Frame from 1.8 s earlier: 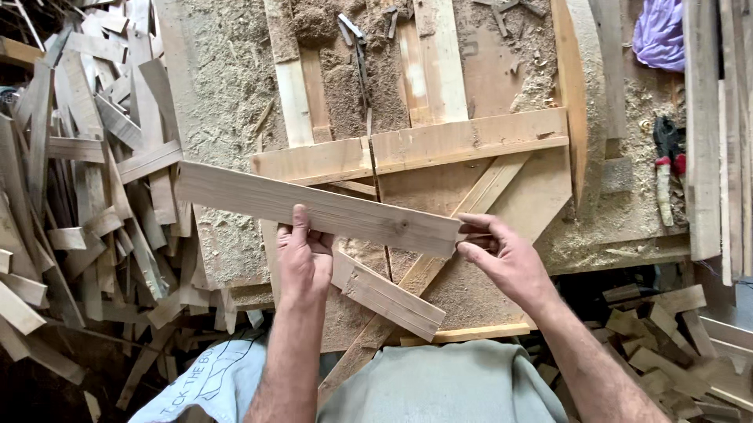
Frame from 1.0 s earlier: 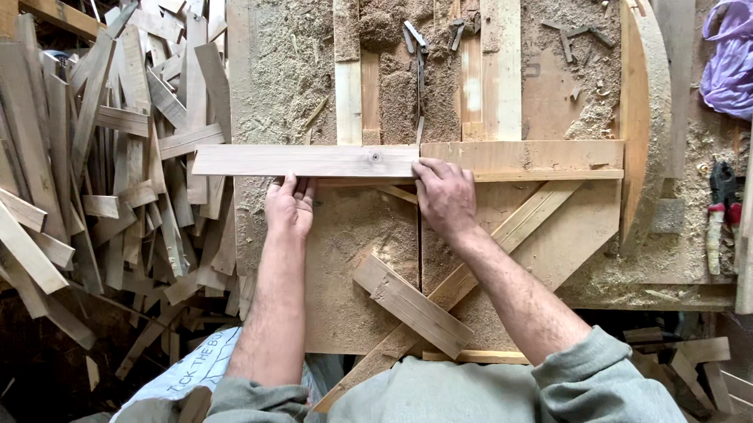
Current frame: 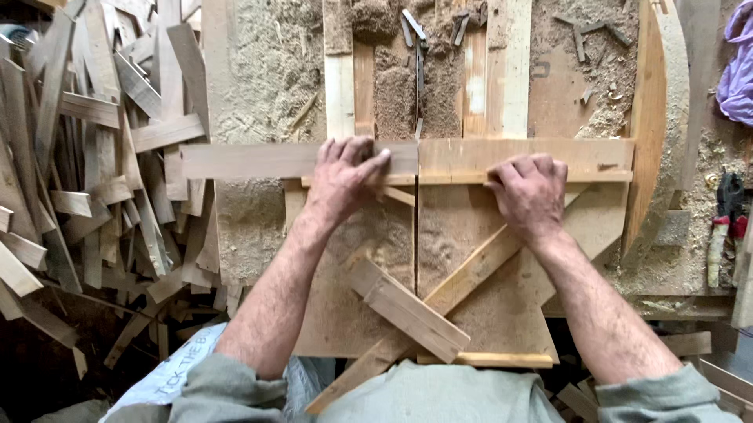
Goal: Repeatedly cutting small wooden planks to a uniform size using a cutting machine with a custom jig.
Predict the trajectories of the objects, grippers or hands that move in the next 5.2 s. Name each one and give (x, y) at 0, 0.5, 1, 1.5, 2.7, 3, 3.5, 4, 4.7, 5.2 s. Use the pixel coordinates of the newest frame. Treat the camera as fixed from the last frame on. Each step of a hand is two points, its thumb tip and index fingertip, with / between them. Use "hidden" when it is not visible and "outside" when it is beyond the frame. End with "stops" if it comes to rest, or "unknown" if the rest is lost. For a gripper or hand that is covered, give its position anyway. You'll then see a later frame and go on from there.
wooden sled jig: (447, 241) (445, 166) (447, 258) (448, 256) (449, 202) (450, 263) (450, 263) (447, 244) (451, 180) (447, 264)
wooden plank with a knot: (300, 160) (295, 77) (329, 176) (402, 174) (413, 107) (360, 173) (452, 169) (454, 155) (463, 77) (435, 309)
short slat with a knot: hidden hidden hidden hidden hidden (458, 250) (378, 337) stops
left hand: (371, 192)/(388, 157) (371, 118)/(388, 71) (410, 202)/(414, 172) (489, 188)/(491, 174) (373, 147)/(382, 107) (379, 198)/(385, 168) (474, 183)/(475, 174) (380, 197)/(388, 166) (385, 119)/(395, 94) (412, 174)/(380, 148)
right hand: (495, 185)/(497, 174) (486, 100)/(502, 87) (536, 204)/(534, 197) (497, 211)/(507, 157) (474, 118)/(477, 79) (461, 246)/(464, 237) (504, 228)/(511, 195) (470, 181)/(466, 143) (479, 103)/(471, 66) (446, 295)/(447, 289)

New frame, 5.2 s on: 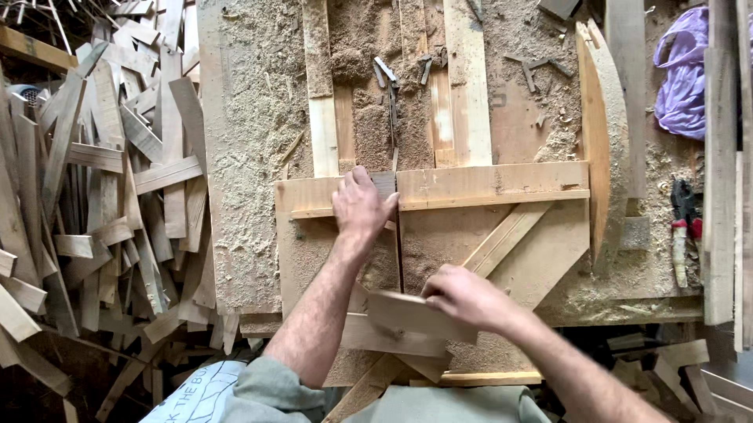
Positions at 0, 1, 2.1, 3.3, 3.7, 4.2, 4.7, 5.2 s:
grey streaked wooden plank: hidden (735, 183) (270, 188) (294, 228) (301, 175) (270, 196) (281, 197) (277, 189)
left hand: (394, 195)/(364, 173) (431, 315)/(425, 297) (254, 201)/(251, 202) (252, 249)/(279, 248) (286, 240)/(232, 186) (297, 214)/(295, 174) (356, 225)/(367, 188) (352, 217)/(363, 182)
right hand: (431, 304)/(432, 299) (743, 252)/(749, 248) (394, 207)/(388, 190) (417, 244)/(418, 230) (421, 253)/(413, 236) (398, 212)/(395, 192) (411, 217)/(400, 198) (464, 202)/(463, 191)

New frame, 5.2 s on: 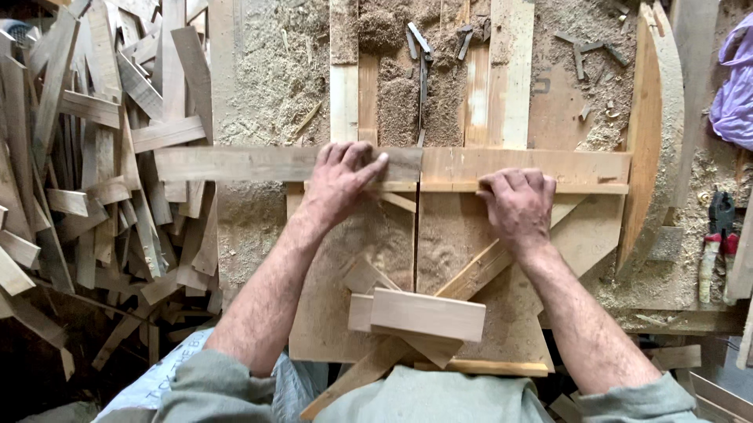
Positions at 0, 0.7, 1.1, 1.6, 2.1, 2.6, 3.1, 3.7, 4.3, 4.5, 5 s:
wooden sled jig: (447, 249) (452, 194) (446, 257) (446, 257) (446, 257) (446, 240) (449, 177) (450, 270) (450, 270) (450, 270) (449, 201)
grey streaked wooden plank: (288, 163) (286, 101) (288, 170) (349, 167) (393, 171) (393, 152) (399, 84) (371, 179) (443, 181) (444, 178) (443, 111)
short grey streaked slat: hidden hidden hidden hidden hidden hidden hidden (437, 310) (428, 253) stops
left hand: (366, 199)/(382, 163) (367, 136)/(387, 95) (367, 208)/(383, 167) (440, 193)/(449, 164) (478, 190)/(482, 172) (368, 190)/(381, 148) (373, 135)/(385, 78) (404, 202)/(413, 177) (477, 193)/(478, 179) (412, 220)/(414, 176) (384, 153)/(387, 109)
right hand: (486, 193)/(487, 182) (488, 130)/(492, 121) (437, 172)/(436, 164) (532, 232)/(528, 222) (490, 215)/(500, 158) (475, 171)/(475, 140) (480, 114)/(477, 70) (461, 291)/(465, 279) (479, 217)/(480, 168) (481, 206)/(482, 167) (484, 137)/(488, 97)

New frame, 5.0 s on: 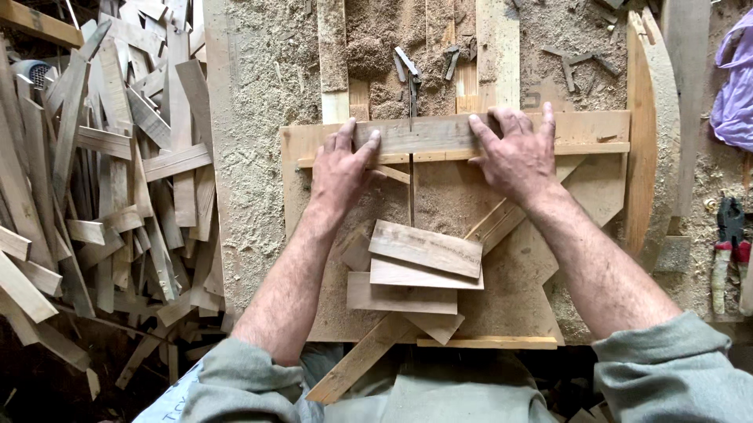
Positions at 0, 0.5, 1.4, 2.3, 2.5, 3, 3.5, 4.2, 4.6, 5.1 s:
wooden sled jig: (442, 223) (443, 240) (443, 290) (443, 290) (443, 290) (443, 290) (443, 290) (443, 290) (443, 290) (442, 263)
grey streaked wooden plank: (433, 134) (448, 143) (465, 300) (452, 318) stops
pale grey wooden plank: (687, 106) (687, 106) (687, 106) (687, 106) (687, 97) (715, 102) (347, 295) (303, 200) (302, 199) (302, 182)
left hand: (377, 177)/(377, 136) (374, 189)/(378, 153) (422, 314)/(424, 314) (448, 343)/(446, 337) (445, 354)/(445, 347) (459, 356)/(460, 347) (416, 325)/(428, 294) (363, 222)/(370, 197) (367, 232)/(377, 188) (366, 220)/(378, 171)
right hand: (475, 157)/(476, 118) (470, 161)/(473, 127) (498, 305)/(497, 292) outside (679, 208)/(709, 191) (752, 197)/(749, 190) (462, 289)/(450, 277) (466, 302)/(461, 282) (444, 247)/(439, 228) (465, 205)/(469, 195)

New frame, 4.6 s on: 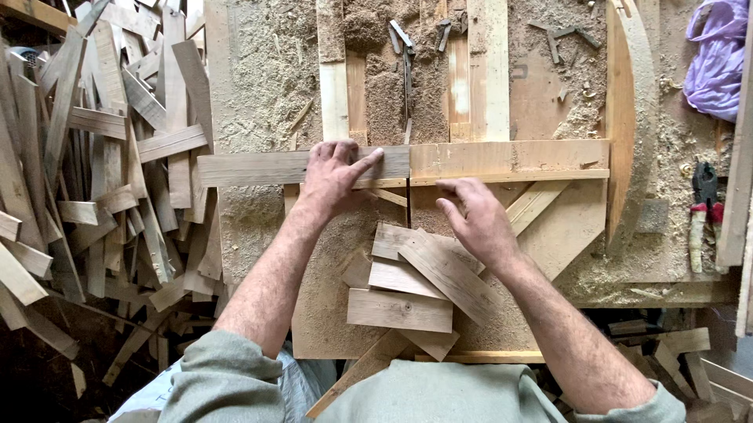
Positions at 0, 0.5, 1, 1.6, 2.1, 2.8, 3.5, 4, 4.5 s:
wooden sled jig: (440, 244) (440, 224) (440, 166) (437, 248) (437, 248) (437, 248) (437, 165) (441, 245) (441, 245)
pale grey wooden plank: (304, 167) (303, 149) (302, 85) (305, 169) (385, 165) (397, 166) (395, 80) (356, 169) (448, 163)
short pale grey slat: hidden hidden hidden hidden hidden hidden hidden (456, 194) (407, 265)
left hand: (367, 198)/(378, 153) (367, 185)/(378, 135) (349, 115)/(386, 67) (365, 200)/(373, 161) (463, 185)/(460, 153) (394, 201)/(386, 156) (365, 118)/(364, 67) (371, 195)/(373, 158) (467, 185)/(470, 155)
right hand: (443, 204)/(438, 186) (461, 170)/(466, 159) (463, 97)/(469, 89) (421, 162)/(427, 148) (602, 125)/(599, 114) (467, 185)/(460, 148) (474, 101)/(458, 63) (477, 193)/(477, 187) (497, 250)/(498, 235)

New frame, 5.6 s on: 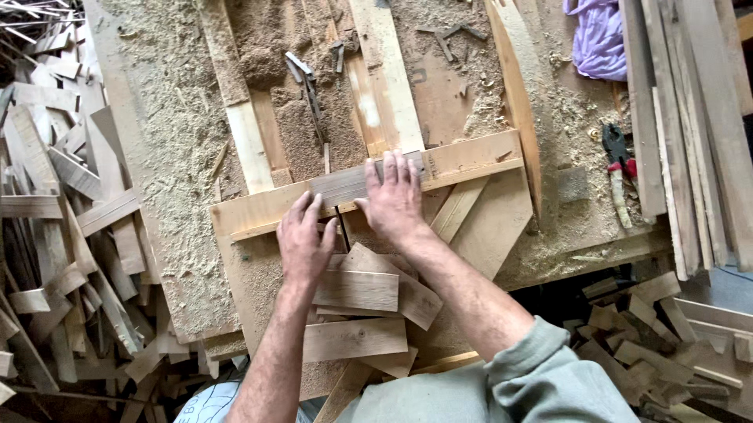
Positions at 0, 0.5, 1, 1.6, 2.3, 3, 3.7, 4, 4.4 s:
wooden sled jig: (376, 258) (376, 258) (377, 245) (365, 184) (385, 265) stops
short wooden slat: (393, 362) (393, 362) (393, 362) (393, 362) (393, 362) (393, 362) (376, 353) (349, 349) (321, 369)
short slat with a knot: (355, 338) (355, 338) (355, 338) (355, 338) (355, 338) (356, 330) (324, 334) (296, 328) (321, 379)
grey streaked wooden plank: (412, 296) (412, 296) (412, 296) (412, 296) (412, 296) (371, 266) (363, 312) (342, 312) (311, 352)
pale grey wooden plank: (366, 181) (376, 178) (367, 162) (357, 92) (438, 232) (373, 287) (372, 321) (359, 327) (284, 336)
short pale grey slat: (353, 290) (353, 290) (353, 290) (353, 290) (353, 290) (353, 290) (322, 297) (307, 291) (303, 342)
left hand: (333, 220)/(320, 195) (348, 221)/(333, 197) (277, 219)/(267, 204) (250, 133)/(247, 139) (297, 50)/(302, 60) (348, 334)/(349, 326) (339, 330)/(345, 328) (311, 324)/(330, 317) (318, 346)/(321, 312)
right hand: (356, 201)/(370, 165) (367, 215)/(367, 162) (380, 180)/(356, 156) (358, 123)/(342, 90) (449, 217)/(442, 213) (359, 300)/(377, 250) (355, 331)/(369, 279) (349, 332)/(349, 287) (331, 405)/(301, 313)

